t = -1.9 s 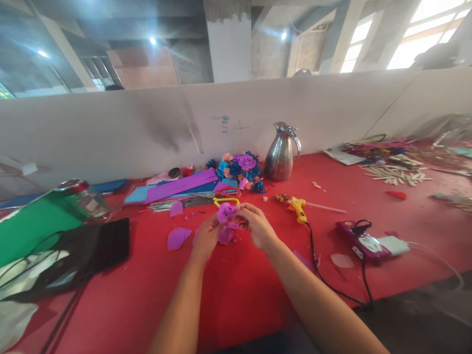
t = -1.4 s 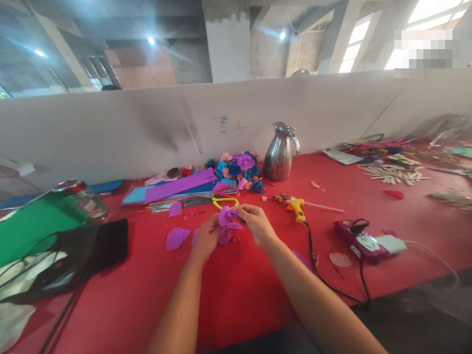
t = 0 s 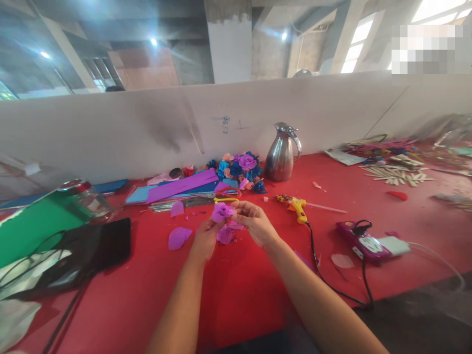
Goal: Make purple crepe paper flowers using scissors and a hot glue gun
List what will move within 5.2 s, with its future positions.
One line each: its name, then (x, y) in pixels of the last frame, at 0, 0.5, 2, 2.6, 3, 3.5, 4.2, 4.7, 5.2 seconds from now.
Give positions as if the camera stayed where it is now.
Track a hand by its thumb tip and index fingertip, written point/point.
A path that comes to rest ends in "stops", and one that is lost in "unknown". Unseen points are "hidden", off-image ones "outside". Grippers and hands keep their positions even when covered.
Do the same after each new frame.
purple crepe paper flower: (223, 212) (222, 213) (185, 199) (134, 216) (128, 218) (148, 221) (142, 218) (170, 217) (170, 215)
purple crepe paper petal: (177, 208) (177, 208) (177, 208) (175, 212) (169, 213) (164, 234) (164, 234) hidden hidden
purple crepe paper petal: (304, 260) (304, 260) (256, 236) hidden hidden hidden hidden hidden hidden
left hand: (226, 219)/(229, 214) (227, 220)/(229, 215) (191, 207)/(195, 207) (144, 219)/(149, 220) (140, 219)/(141, 221) (157, 222)/(157, 226) (150, 221)/(154, 223) (164, 225)/(169, 226) (164, 226)/(168, 225)
right hand: (233, 217)/(232, 207) (234, 214)/(232, 210) (269, 232)/(266, 233) (182, 215)/(183, 212) (175, 216)/(176, 217) (200, 223)/(201, 225) (184, 240)/(185, 231) (184, 242)/(181, 224) (182, 237)/(181, 222)

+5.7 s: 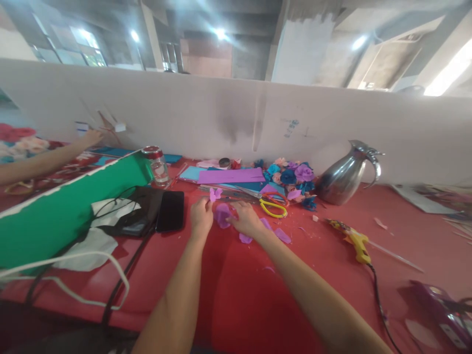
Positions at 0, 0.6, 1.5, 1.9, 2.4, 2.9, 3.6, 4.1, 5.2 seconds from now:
purple crepe paper flower: (215, 195) (269, 205) (275, 221) (277, 223) (281, 229) (277, 229) (270, 215) (272, 211) (258, 203)
left hand: (211, 202)/(214, 201) (277, 217)/(276, 215) (273, 224)/(275, 219) (274, 228)/(275, 224) (276, 232)/(277, 231) (280, 234)/(280, 236) (276, 224)/(272, 221) (279, 228)/(278, 222) (265, 214)/(263, 216)
right hand: (229, 218)/(227, 205) (281, 223)/(277, 213) (291, 221)/(287, 225) (296, 217)/(293, 225) (297, 220)/(293, 226) (302, 214)/(293, 219) (294, 216)/(292, 221) (277, 228)/(277, 223) (292, 220)/(288, 223)

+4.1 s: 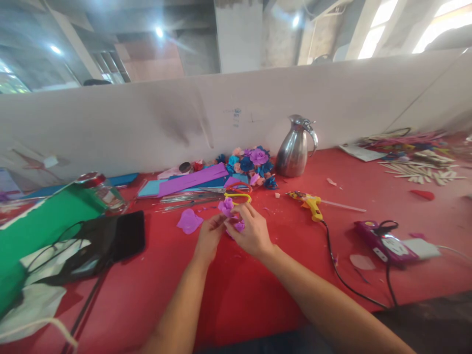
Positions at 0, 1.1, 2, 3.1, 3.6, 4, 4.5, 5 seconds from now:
purple crepe paper flower: (226, 206) (211, 203) (202, 201) (205, 202) (204, 202) (203, 206) stops
left hand: (233, 221)/(235, 215) (219, 212)/(220, 214) (208, 208)/(210, 210) (212, 210)/(212, 212) (211, 212)/(209, 213) (214, 212)/(210, 216) stops
right hand: (231, 222)/(231, 216) (241, 210)/(240, 214) (229, 231)/(225, 232) (220, 238)/(220, 236) (220, 238)/(220, 236) (223, 234)/(222, 236) (226, 237)/(221, 239) (227, 234)/(222, 235)

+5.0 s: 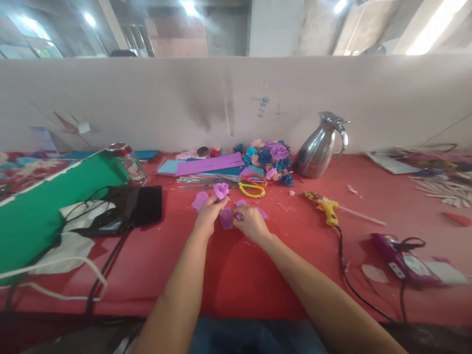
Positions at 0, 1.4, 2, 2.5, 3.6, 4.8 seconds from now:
purple crepe paper flower: (221, 191) (226, 193) (226, 191) (220, 190) (244, 208) (245, 208)
yellow hot glue gun: (328, 208) (328, 208) (328, 208) (328, 208) (322, 187) (299, 236)
purple crepe paper petal: hidden (240, 214) (245, 218) (245, 217) (261, 230) (260, 230)
left hand: (231, 198)/(227, 198) (235, 201)/(233, 201) (239, 202)/(235, 200) (236, 198)/(229, 198) (258, 224)/(251, 226) (258, 226)/(250, 228)
right hand: (237, 219)/(232, 219) (244, 205)/(239, 204) (237, 211)/(239, 213) (259, 211)/(260, 204) (320, 215)/(318, 198) (302, 252)/(298, 244)

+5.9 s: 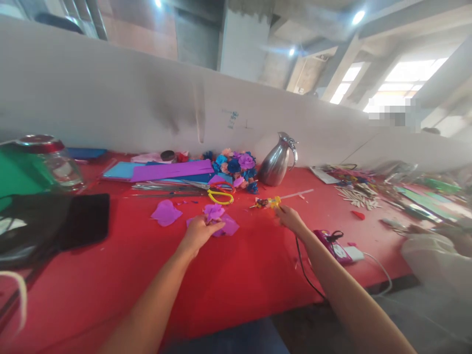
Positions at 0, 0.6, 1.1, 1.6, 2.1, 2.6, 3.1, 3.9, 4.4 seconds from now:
purple crepe paper flower: (214, 212) (208, 209) (207, 200) (205, 198) (208, 203) (209, 205) (210, 207) (207, 206) (207, 199)
purple crepe paper petal: (230, 226) (225, 213) (236, 195) (230, 201) stops
left hand: (224, 223)/(220, 226) (218, 218)/(214, 214) (209, 208)/(211, 209) (210, 208)/(210, 207) (218, 213)/(216, 211) (221, 215)/(218, 213) (220, 217)/(219, 217) (219, 214)/(217, 217) (222, 215)/(218, 213)
right hand: (277, 209)/(275, 213) (229, 212)/(223, 212) (240, 194)/(239, 199) (236, 199)/(234, 203) (234, 199)/(231, 203) (234, 199)/(228, 202) (229, 202)/(223, 202) (228, 201)/(225, 205) (234, 199)/(231, 203)

